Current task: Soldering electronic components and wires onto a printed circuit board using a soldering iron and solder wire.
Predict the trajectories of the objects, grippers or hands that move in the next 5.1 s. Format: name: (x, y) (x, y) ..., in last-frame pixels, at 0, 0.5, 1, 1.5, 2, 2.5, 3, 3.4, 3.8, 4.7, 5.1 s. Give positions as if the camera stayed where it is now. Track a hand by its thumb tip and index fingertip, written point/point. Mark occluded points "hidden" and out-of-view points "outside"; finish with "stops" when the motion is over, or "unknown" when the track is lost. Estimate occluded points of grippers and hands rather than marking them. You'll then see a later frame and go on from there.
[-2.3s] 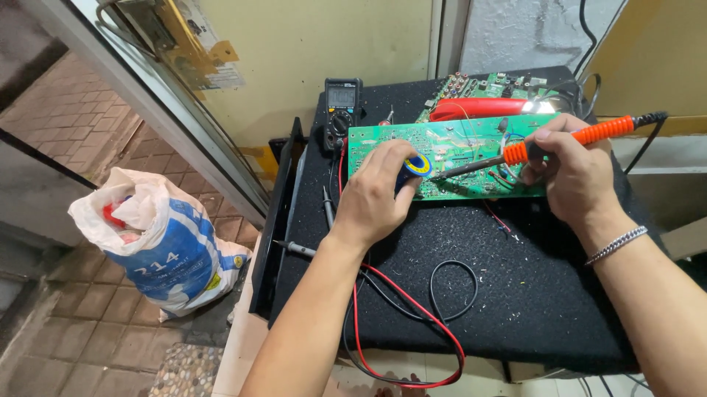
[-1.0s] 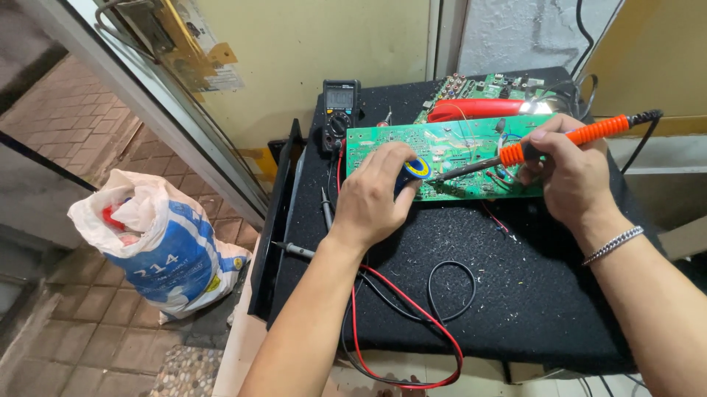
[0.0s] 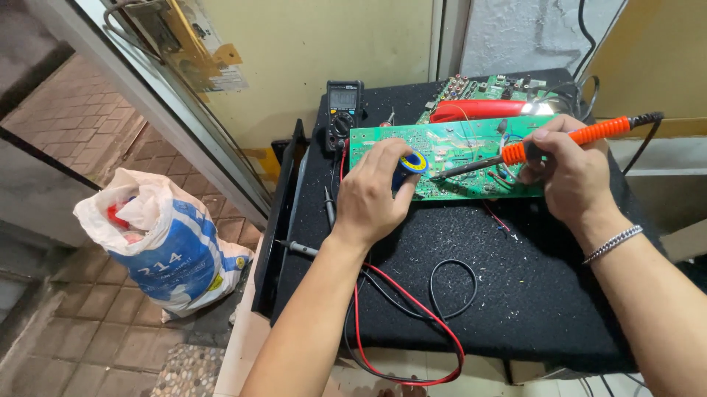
blue and yellow solder spool: (410, 167) (408, 164) (374, 150) (380, 157) (381, 154) (387, 155) stops
left hand: (414, 174)/(410, 154) (413, 172)/(407, 151) (385, 156)/(374, 132) (395, 162)/(379, 129) (389, 159)/(383, 135) (398, 164)/(391, 140) stops

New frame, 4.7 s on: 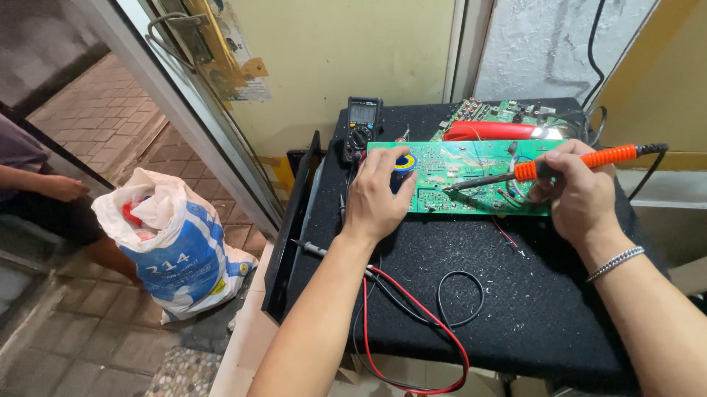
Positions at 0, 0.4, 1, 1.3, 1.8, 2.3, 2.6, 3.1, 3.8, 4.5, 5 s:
blue and yellow solder spool: (403, 168) (403, 168) (403, 167) (403, 167) (418, 178) (429, 177) stops
left hand: (413, 175)/(407, 152) (413, 175)/(408, 153) (413, 175)/(408, 153) (413, 176)/(408, 153) (428, 190)/(417, 164) (433, 190)/(430, 152) stops

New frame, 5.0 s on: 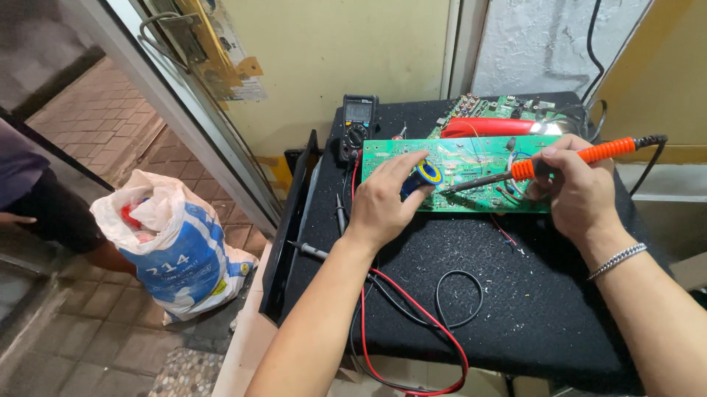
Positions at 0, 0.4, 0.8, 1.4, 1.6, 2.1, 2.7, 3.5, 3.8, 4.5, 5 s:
orange soldering iron: (539, 165) (540, 165) (539, 165) (541, 164) (541, 164) (540, 165) (547, 160) (686, 74) (520, 99) (486, 115) (490, 109)
blue and yellow solder spool: (424, 176) (425, 176) (425, 177) (424, 177) (424, 176) (425, 176) (405, 163) (396, 165) (401, 151) (443, 136) (440, 149)
left hand: (429, 187)/(425, 153) (431, 188)/(428, 153) (431, 188)/(427, 153) (427, 187)/(427, 154) (429, 187)/(426, 153) (430, 187)/(426, 154) (414, 170)/(402, 145) (410, 167)/(393, 148) (415, 153)/(393, 126) (457, 138)/(437, 121) (454, 152)/(438, 127)
right hand: (546, 153)/(549, 165) (546, 153)/(552, 164) (546, 153)/(549, 164) (550, 150)/(550, 163) (549, 152)/(550, 165) (548, 152)/(548, 165) (561, 145)/(554, 156) (678, 58)/(697, 47) (495, 104)/(505, 82) (474, 139)/(473, 96) (478, 119)/(474, 90)

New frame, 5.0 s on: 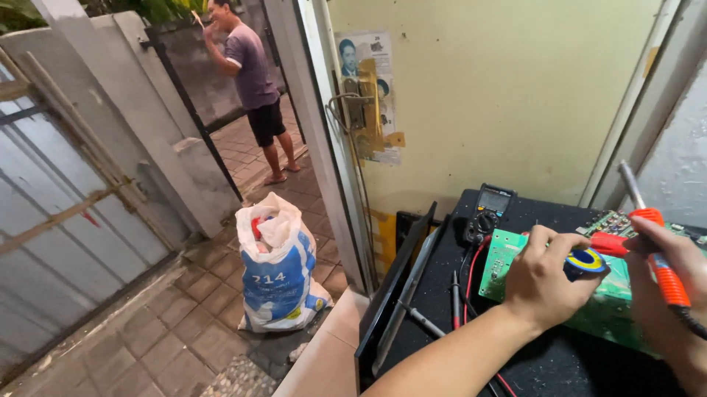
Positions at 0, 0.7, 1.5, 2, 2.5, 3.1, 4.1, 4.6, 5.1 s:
orange soldering iron: (655, 243) (675, 238) (702, 237) outside outside outside outside outside (702, 287)
blue and yellow solder spool: (584, 266) (590, 283) (575, 271) (566, 262) (559, 256) (552, 258) (538, 270) (545, 282) (545, 283)
left hand: (600, 273)/(586, 244) (610, 283)/(608, 260) (589, 266)/(589, 262) (579, 257)/(579, 251) (569, 250)/(569, 248) (563, 253)/(563, 250) (543, 275)/(543, 274) (552, 288)/(549, 287) (552, 289)/(549, 287)
right hand: (636, 248)/(637, 220) (657, 253)/(662, 219) (680, 242)/(689, 214) unknown

